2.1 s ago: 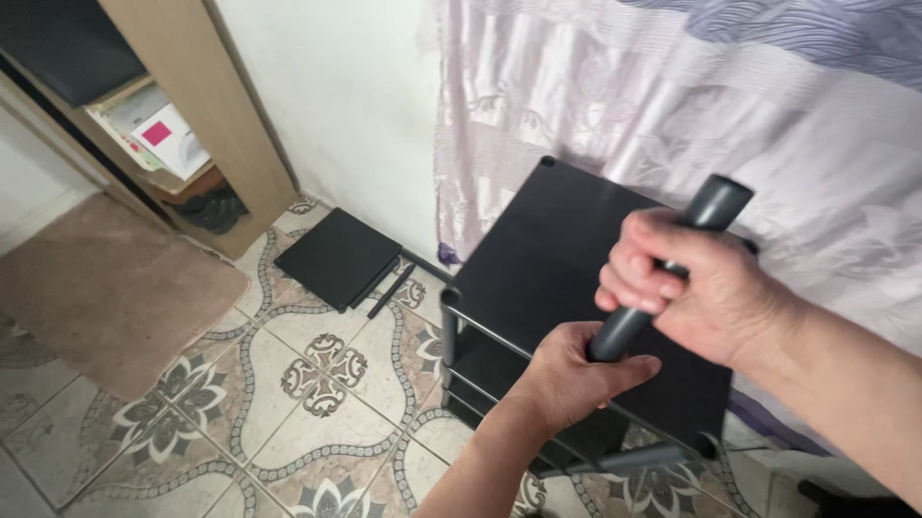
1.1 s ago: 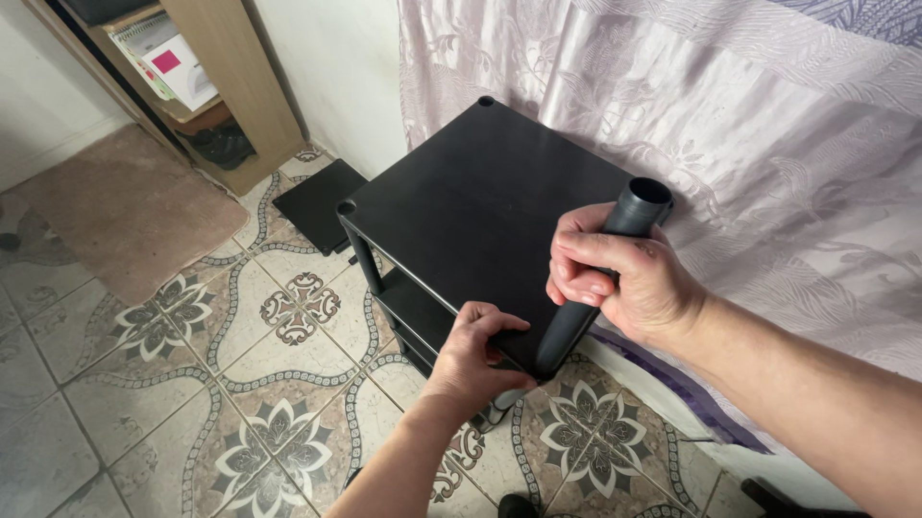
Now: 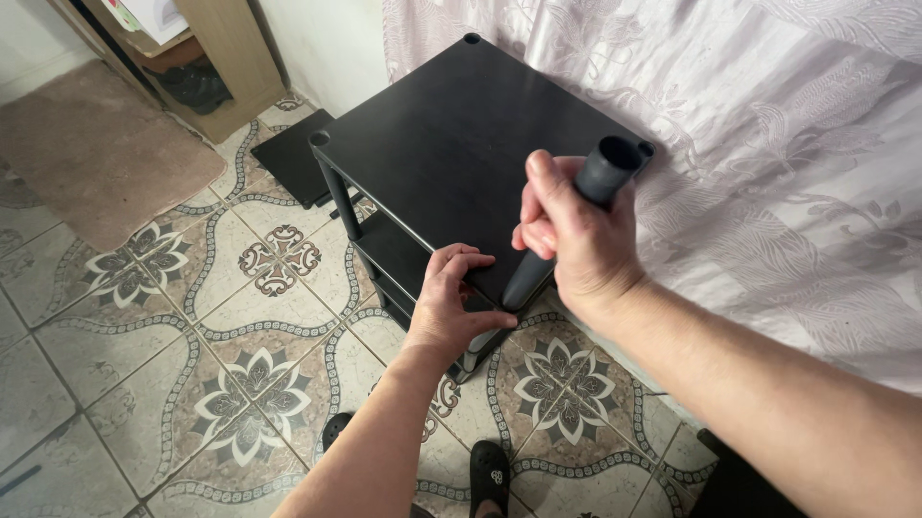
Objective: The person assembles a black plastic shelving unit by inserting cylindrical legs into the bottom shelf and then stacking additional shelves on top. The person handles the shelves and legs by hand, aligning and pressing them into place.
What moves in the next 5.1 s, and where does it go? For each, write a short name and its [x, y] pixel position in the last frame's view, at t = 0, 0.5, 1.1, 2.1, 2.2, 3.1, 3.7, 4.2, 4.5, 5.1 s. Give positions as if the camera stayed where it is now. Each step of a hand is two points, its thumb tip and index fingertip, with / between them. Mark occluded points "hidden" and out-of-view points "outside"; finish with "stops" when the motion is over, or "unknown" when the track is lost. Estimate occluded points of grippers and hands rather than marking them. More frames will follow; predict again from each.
left hand: [515, 328]/[492, 260] [513, 323]/[491, 260] [513, 318]/[491, 254] [516, 325]/[495, 262] [515, 324]/[494, 262] [521, 321]/[495, 257] [528, 313]/[500, 254] [532, 318]/[501, 256] stops
right hand: [537, 157]/[541, 195] [507, 145]/[522, 183] [536, 111]/[552, 166] [511, 215]/[560, 234] [519, 163]/[534, 192] [531, 151]/[537, 200] [534, 156]/[546, 204] [517, 203]/[536, 238] [524, 189]/[535, 230] [538, 169]/[541, 204]

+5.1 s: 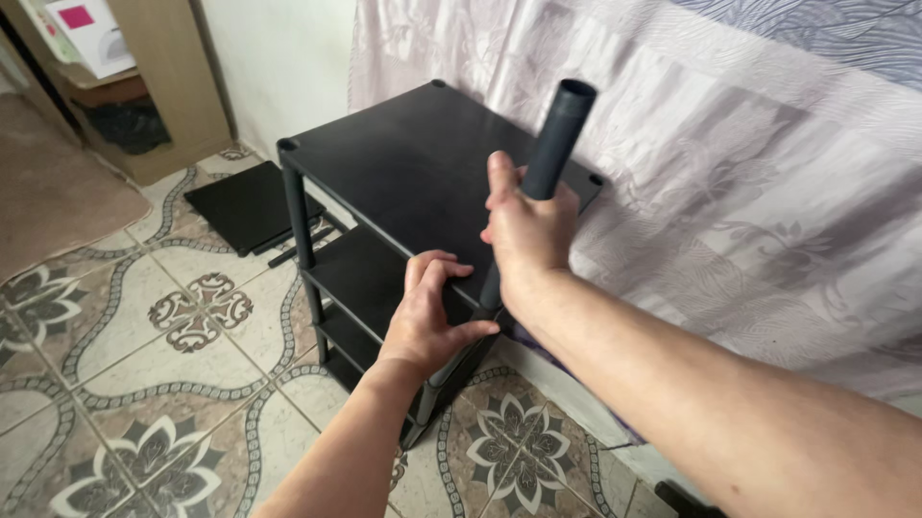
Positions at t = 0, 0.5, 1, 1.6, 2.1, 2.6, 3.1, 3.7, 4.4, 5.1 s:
black plastic tube leg: [533, 199] [535, 195] [510, 179] [493, 220] [503, 183] hidden hidden hidden hidden hidden
left hand: [495, 337]/[462, 272] [493, 338]/[461, 272] [466, 331]/[452, 264] [404, 369]/[409, 270] [211, 281]/[216, 263] [118, 225]/[128, 224] [175, 193]/[176, 201] [246, 231]/[241, 235] [285, 275]/[268, 262] [272, 275]/[264, 265]
right hand: [495, 157]/[500, 194] [473, 186]/[494, 229] [457, 185]/[469, 222] [451, 292]/[481, 264] [301, 256]/[326, 264] [118, 128]/[149, 153] [178, 203]/[200, 193] [264, 251]/[271, 232] [293, 270]/[286, 255] [313, 267]/[314, 263]

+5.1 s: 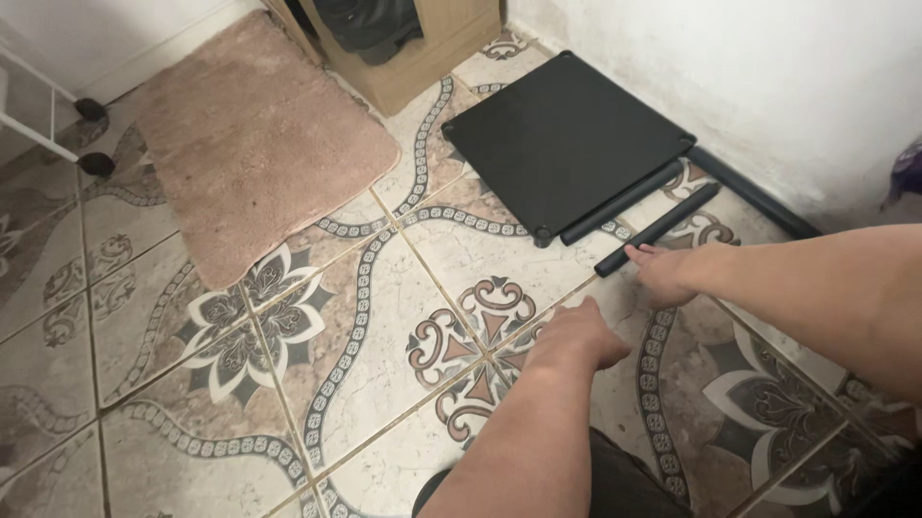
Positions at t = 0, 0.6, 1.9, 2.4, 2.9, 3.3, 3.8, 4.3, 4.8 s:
black plastic tube leg: [658, 229] [641, 244] [579, 139] hidden hidden hidden hidden hidden hidden
left hand: [623, 350]/[584, 305] [617, 357]/[593, 331] [613, 268]/[540, 250] unknown
right hand: [654, 305]/[641, 285] [652, 288]/[629, 287] [541, 131]/[542, 42] unknown

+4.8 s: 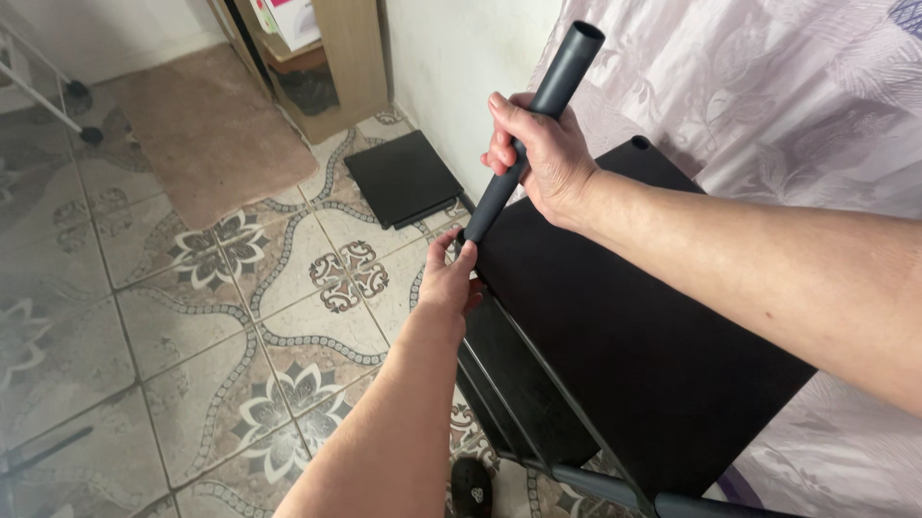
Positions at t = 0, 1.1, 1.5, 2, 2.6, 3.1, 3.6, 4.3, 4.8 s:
black plastic tube leg: [529, 140] [537, 130] [528, 132] [519, 148] [516, 153] [511, 153] [521, 153] stops
left hand: [473, 245]/[460, 234] [482, 248]/[473, 233] stops
right hand: [490, 96]/[512, 139] [493, 85]/[512, 127] [471, 104]/[494, 138] [446, 127]/[467, 140] [451, 125]/[491, 135] [447, 103]/[483, 126] [468, 84]/[497, 127] [471, 88]/[495, 132] [449, 169]/[489, 172]

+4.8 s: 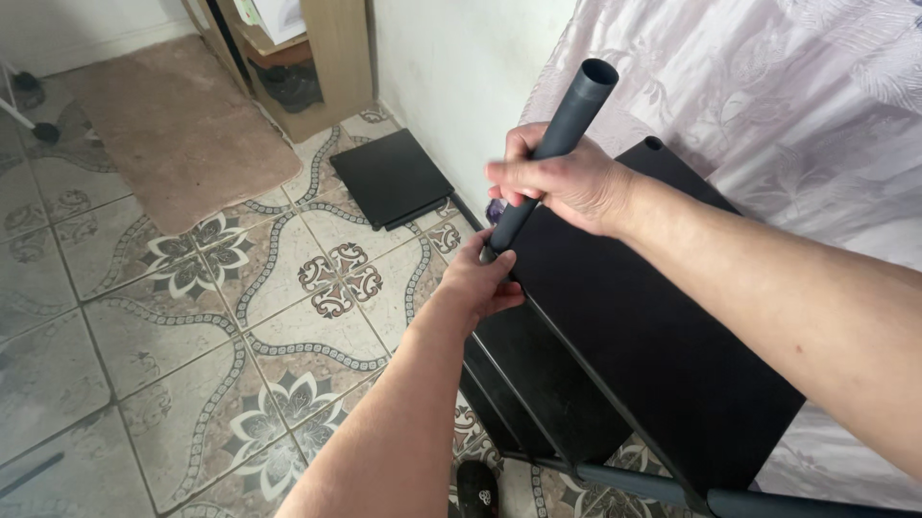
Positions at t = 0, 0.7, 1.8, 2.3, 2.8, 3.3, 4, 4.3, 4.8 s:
black plastic tube leg: [545, 163] [545, 127] [591, 98] stops
black plastic tube leg: [418, 214] [418, 214] [418, 214] [418, 214] [418, 214] [418, 214] [405, 231] [380, 241] [359, 122]
left hand: [512, 257]/[496, 234] [482, 265]/[471, 248] [351, 227]/[353, 228] [362, 206]/[360, 208] [375, 235]/[370, 228] [362, 260]/[352, 247] [356, 270]/[350, 253] [372, 238]/[361, 239] [362, 143]/[373, 181]
right hand: [489, 172]/[532, 175] [505, 191]/[525, 184] [375, 218]/[384, 220] [362, 219]/[371, 214] [387, 256]/[389, 237] [408, 251]/[409, 239] [408, 245]/[399, 249] [379, 245]/[370, 235] [368, 119]/[412, 81]

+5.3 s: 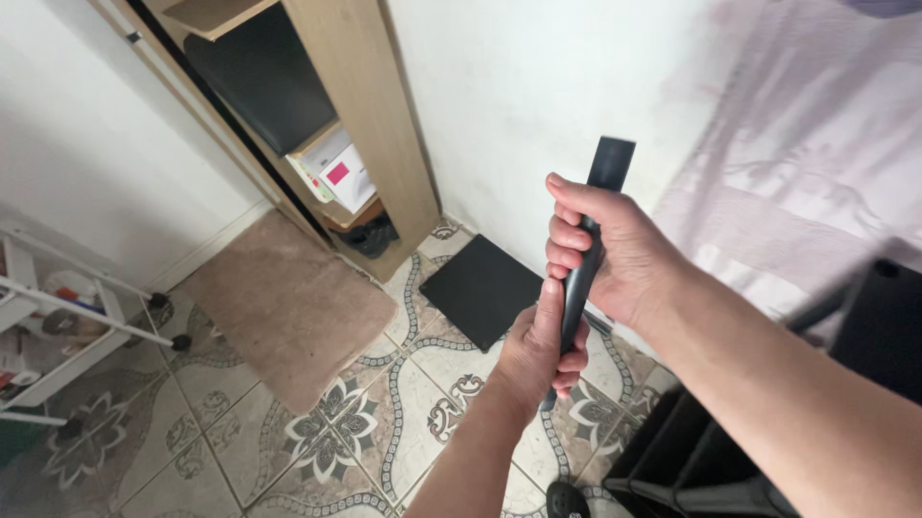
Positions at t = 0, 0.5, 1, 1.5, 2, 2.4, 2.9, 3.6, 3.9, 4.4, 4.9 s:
black plastic tube leg: [581, 273] hidden hidden hidden hidden outside outside outside outside outside outside
left hand: [547, 274]/[572, 339] outside/[829, 485] outside outside outside outside outside outside outside outside outside

